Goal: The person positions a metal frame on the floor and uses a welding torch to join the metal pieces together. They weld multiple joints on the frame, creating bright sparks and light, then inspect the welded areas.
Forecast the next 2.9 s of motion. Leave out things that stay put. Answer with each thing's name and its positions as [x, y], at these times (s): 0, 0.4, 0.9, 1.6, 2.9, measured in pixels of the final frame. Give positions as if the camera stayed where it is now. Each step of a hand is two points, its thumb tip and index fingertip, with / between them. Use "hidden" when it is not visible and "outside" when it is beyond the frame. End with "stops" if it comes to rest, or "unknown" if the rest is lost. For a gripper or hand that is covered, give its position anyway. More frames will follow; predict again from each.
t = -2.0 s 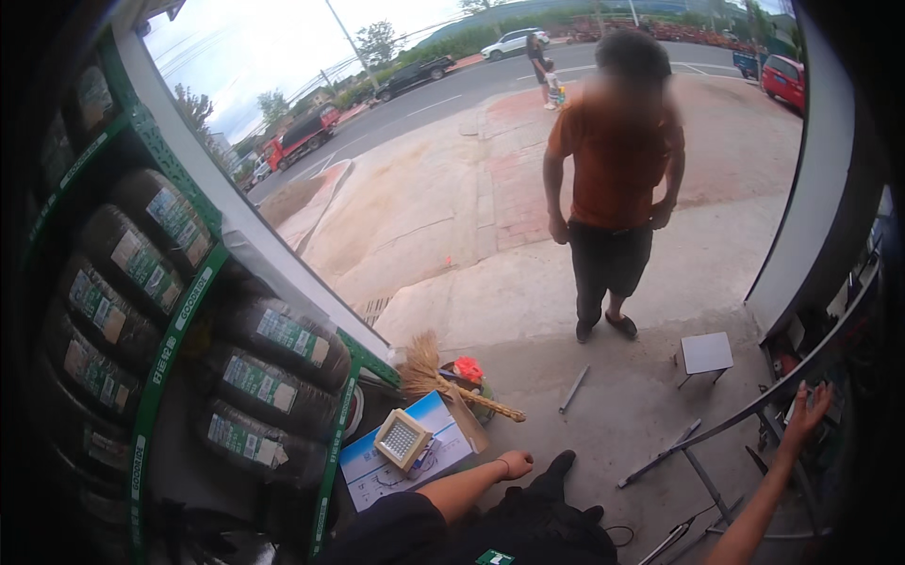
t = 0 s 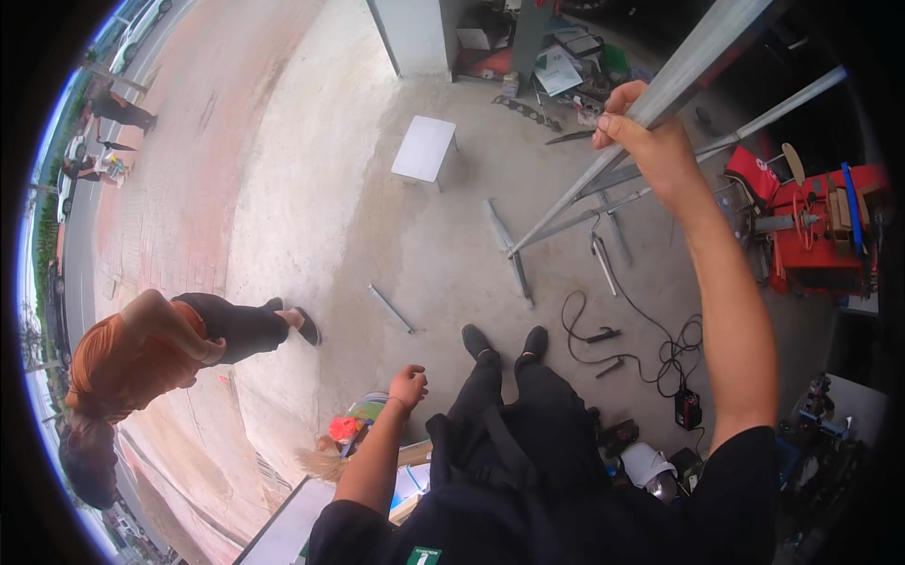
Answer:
metal tube frame: [643, 120] [621, 129] [658, 159] [670, 200] [670, 184]
left hand: [420, 382]/[424, 377] [398, 393]/[401, 389] [396, 422]/[401, 419] [411, 392]/[416, 388] [634, 246]/[625, 196]
right hand: [614, 120]/[619, 111] [590, 131]/[593, 123] [642, 171]/[643, 157] [688, 193]/[677, 165] [606, 422]/[608, 414]

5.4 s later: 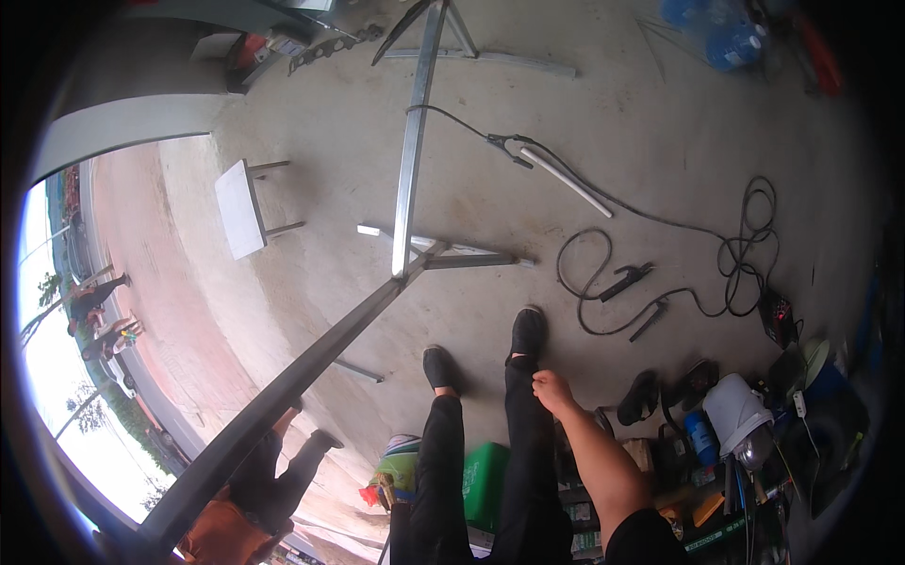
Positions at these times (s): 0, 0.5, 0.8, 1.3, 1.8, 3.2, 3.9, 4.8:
metal tube frame: [400, 275] hidden hidden hidden hidden hidden hidden [356, 269]
black welding electrode holder: [625, 282] [625, 282] [625, 282] [625, 282] [625, 282] [625, 282] [650, 278] [566, 305]
left hand: [114, 534]/[118, 526] [109, 522]/[107, 504] [236, 548]/[168, 500] [410, 514]/[414, 514] [372, 487]/[374, 474] [413, 422]/[413, 410] [470, 305]/[476, 294] [478, 262]/[472, 254]
right hand: [534, 381]/[533, 376] [578, 411]/[577, 402] [609, 433]/[609, 420] [627, 519]/[630, 492] [559, 543]/[559, 517] [616, 308]/[616, 311] [650, 282]/[648, 284] [558, 324]/[563, 323]

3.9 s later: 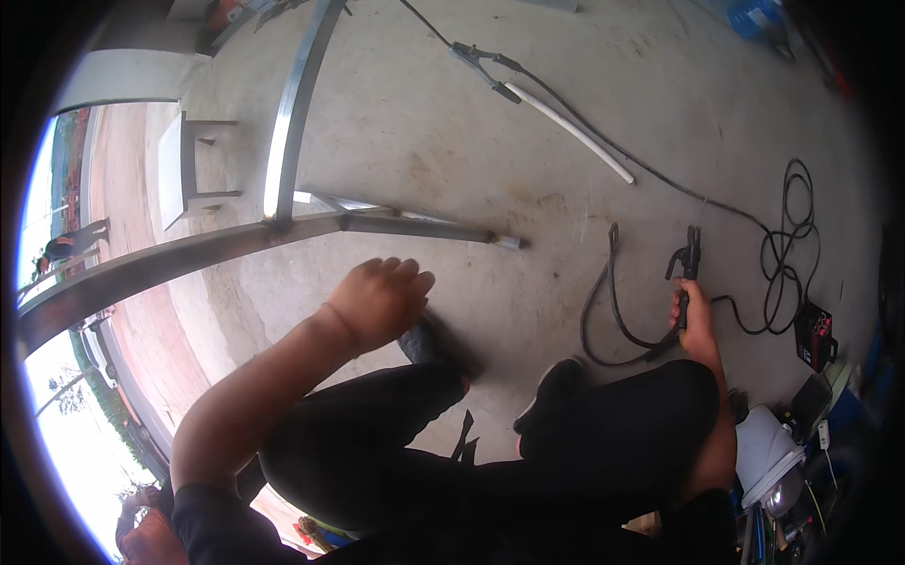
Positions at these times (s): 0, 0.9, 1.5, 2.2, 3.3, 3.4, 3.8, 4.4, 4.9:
metal tube frame: [277, 226] [272, 236] [262, 240] [273, 232] [279, 226] stops
black welding electrode holder: [689, 275] [568, 312] [549, 326] [588, 307] [580, 337] [580, 339] [577, 340] [561, 352] [566, 350]
left hand: [412, 296]/[422, 278] [442, 244]/[433, 232] [442, 241]/[433, 231] [459, 249]/[462, 218] [500, 318]/[529, 305] [501, 322]/[533, 310] [487, 320]/[520, 308] [486, 335]/[508, 324] [486, 335]/[506, 329]
right hand: [685, 283]/[681, 287] [555, 341]/[562, 339] [536, 355]/[550, 345] [587, 335]/[609, 315] [592, 336]/[619, 282] [593, 332]/[619, 281] [588, 328]/[614, 279] [583, 327]/[602, 297] [581, 332]/[604, 295]

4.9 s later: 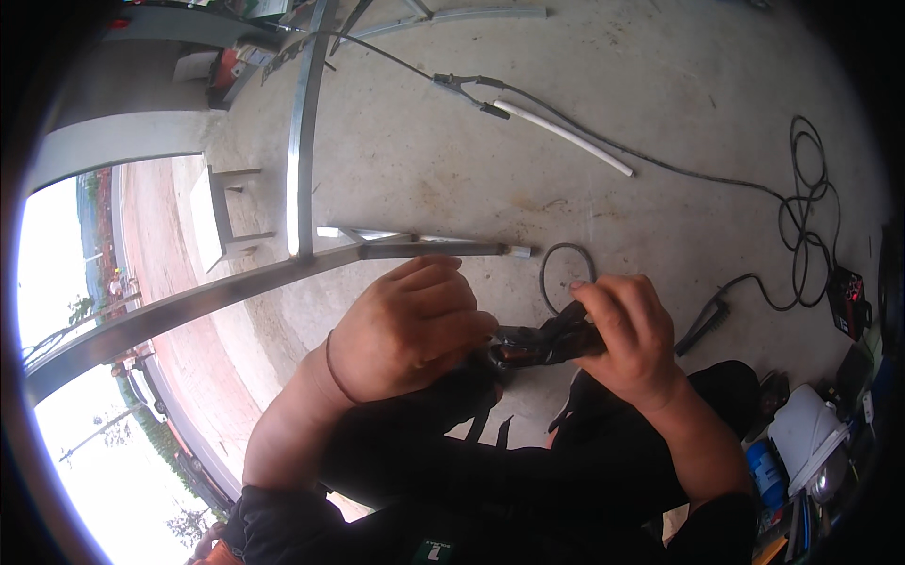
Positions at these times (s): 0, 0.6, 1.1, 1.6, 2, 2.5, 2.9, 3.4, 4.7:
black welding electrode holder: [547, 343] [547, 344] [549, 348] [550, 325] [644, 286] [579, 320] [570, 323] [567, 321] [563, 322]
left hand: [472, 335]/[485, 328] [470, 333]/[484, 324] [475, 337]/[489, 328] [481, 329]/[493, 316] [419, 312]/[419, 292] [459, 260]/[452, 238] stops
right hand: [572, 327]/[579, 288] [576, 331]/[579, 289] [576, 339]/[579, 294] [564, 357]/[583, 322] [623, 322]/[632, 325] [563, 347]/[577, 351] [555, 349]/[571, 353] stops

